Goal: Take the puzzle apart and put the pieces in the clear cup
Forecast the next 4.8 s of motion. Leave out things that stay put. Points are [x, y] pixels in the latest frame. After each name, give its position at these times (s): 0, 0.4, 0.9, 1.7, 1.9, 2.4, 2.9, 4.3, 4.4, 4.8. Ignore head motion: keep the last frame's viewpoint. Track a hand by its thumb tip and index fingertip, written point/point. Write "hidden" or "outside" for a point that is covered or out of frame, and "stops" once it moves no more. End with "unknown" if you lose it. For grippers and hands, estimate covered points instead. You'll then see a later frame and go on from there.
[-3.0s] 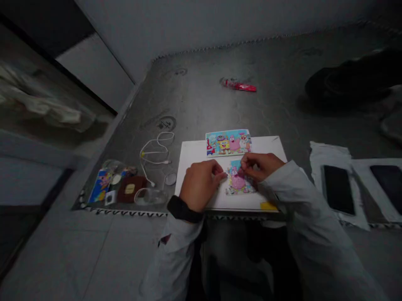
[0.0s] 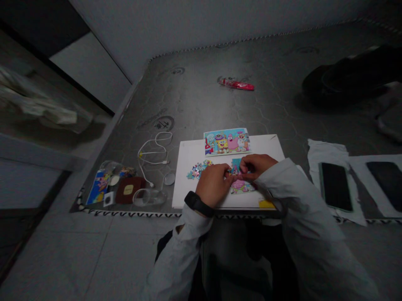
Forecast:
assembled cartoon jigsaw puzzle section: [241, 180] [238, 179] [240, 181] [233, 184] [233, 184] [233, 184] [233, 184] [242, 180] stops
left hand: [235, 176]/[231, 178] [230, 170]/[227, 172] [232, 160]/[228, 159] [207, 162]/[207, 161] [213, 170]/[215, 167] [212, 171]/[213, 169] [208, 166]/[208, 165] [234, 173]/[231, 164] [233, 173]/[230, 165] [234, 172]/[234, 168]
right hand: [240, 177]/[246, 173] [240, 178]/[242, 173] [230, 172]/[232, 172] [222, 174]/[223, 174] [218, 170]/[217, 166] [219, 171]/[220, 173] [225, 168]/[226, 172] [243, 177]/[239, 162] stops

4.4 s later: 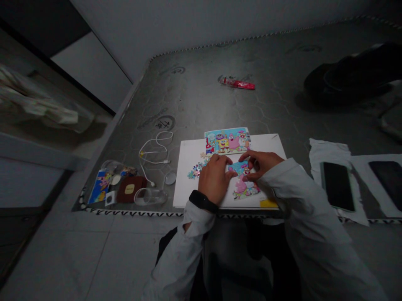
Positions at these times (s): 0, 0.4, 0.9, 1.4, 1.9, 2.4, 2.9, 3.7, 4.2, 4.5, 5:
assembled cartoon jigsaw puzzle section: [244, 180] [243, 181] [241, 181] [238, 179] [233, 178] [232, 184] [232, 184] [234, 184] [240, 181] stops
left hand: [234, 172]/[231, 164] [235, 171]/[235, 167] [235, 169]/[234, 168] [230, 165]/[230, 165] [224, 164]/[223, 163] [219, 163]/[219, 161] [219, 165]/[218, 161] [227, 187]/[220, 180] [238, 181]/[236, 173] [235, 181]/[230, 178] [243, 192]/[234, 176]
right hand: [244, 178]/[240, 163] [245, 177]/[240, 162] [241, 169]/[240, 165] [242, 161]/[240, 161] [233, 158]/[235, 164] [229, 164]/[228, 164] [231, 162]/[231, 164] [239, 188]/[232, 172] [249, 184]/[241, 167] [249, 185]/[245, 169] [248, 183]/[244, 173]

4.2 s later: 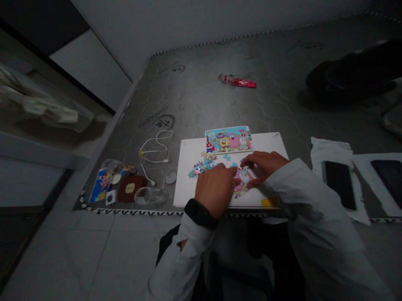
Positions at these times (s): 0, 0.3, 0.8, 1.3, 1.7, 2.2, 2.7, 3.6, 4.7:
left hand: [239, 180]/[237, 172] [236, 181]/[231, 177] [244, 191]/[235, 175] [241, 190]/[235, 176] [243, 174]/[239, 172] [225, 172]/[223, 173] [227, 179]/[224, 171] [235, 189]/[232, 175] [237, 171]/[235, 172]
right hand: [250, 184]/[242, 166] [250, 184]/[246, 168] [249, 183]/[245, 173] [250, 175]/[249, 171] [243, 165]/[240, 162] [236, 169]/[238, 166] [249, 185]/[241, 167] [250, 184]/[244, 174] [239, 165]/[242, 163]

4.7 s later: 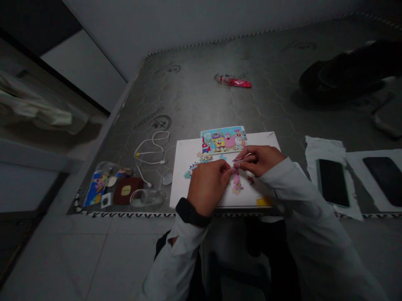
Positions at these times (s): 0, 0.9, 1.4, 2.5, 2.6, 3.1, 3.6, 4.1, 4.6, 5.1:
left hand: [232, 171]/[230, 173] [223, 165]/[223, 168] [226, 168]/[227, 169] [213, 164]/[212, 166] [213, 164]/[212, 166] [221, 168]/[219, 168] [229, 175]/[227, 176] [220, 163]/[218, 168] [216, 176]/[214, 176] [221, 173]/[219, 169]
right hand: [234, 165]/[237, 163] [229, 155]/[230, 154] [230, 160]/[228, 157] [227, 164]/[229, 159] [226, 164]/[228, 163] [224, 163]/[227, 165] [227, 173]/[233, 177] [223, 157]/[226, 160] [228, 165]/[228, 164] [239, 176]/[236, 166]

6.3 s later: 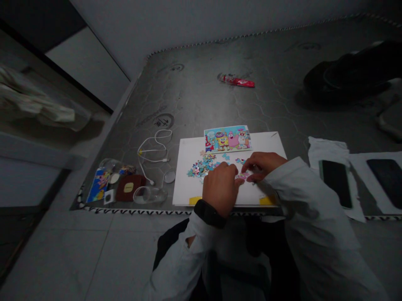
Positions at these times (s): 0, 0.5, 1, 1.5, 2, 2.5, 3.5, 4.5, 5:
pile of loose puzzle pieces: [202, 167] [202, 167] [202, 167] [202, 167] [202, 167] [202, 167] [226, 172] stops
left hand: [241, 180]/[237, 176] [237, 176]/[234, 173] [240, 179]/[236, 180] [231, 193]/[231, 186] [237, 175]/[231, 173] [232, 169]/[231, 171] [203, 165]/[214, 150] [196, 171]/[208, 158] [175, 163]/[177, 155]
right hand: [250, 178]/[243, 172] [249, 178]/[245, 173] [247, 171]/[245, 169] [254, 169]/[254, 159] [253, 169]/[249, 166] [249, 164]/[249, 161] [242, 157]/[234, 149] [232, 162]/[227, 154] [234, 161]/[230, 157]

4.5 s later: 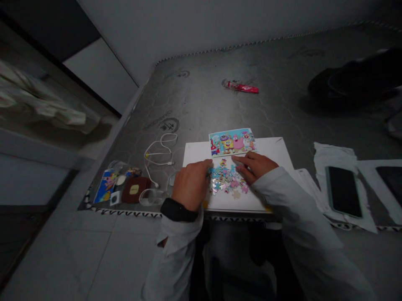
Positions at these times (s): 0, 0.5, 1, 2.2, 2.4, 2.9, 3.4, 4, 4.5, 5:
clear plastic cup: [153, 198] [153, 198] [162, 191] [250, 154] [255, 150] [255, 155] [252, 155] [245, 160] [240, 163] [247, 158]
left hand: [202, 175]/[213, 162] [182, 167]/[183, 159] [160, 199]/[153, 186] [203, 175]/[193, 168] [209, 175]/[199, 168] [206, 176]/[205, 170] [205, 176]/[202, 173] [212, 160]/[209, 159] [224, 165]/[224, 163] [201, 182]/[198, 175]
right hand: [237, 167]/[232, 158] [238, 166]/[234, 161] [236, 165]/[234, 159] [237, 167]/[249, 144] [247, 164]/[257, 143] [252, 166]/[259, 145] [247, 167]/[253, 146] [240, 170]/[243, 145] [234, 172]/[236, 149] [242, 168]/[246, 145]

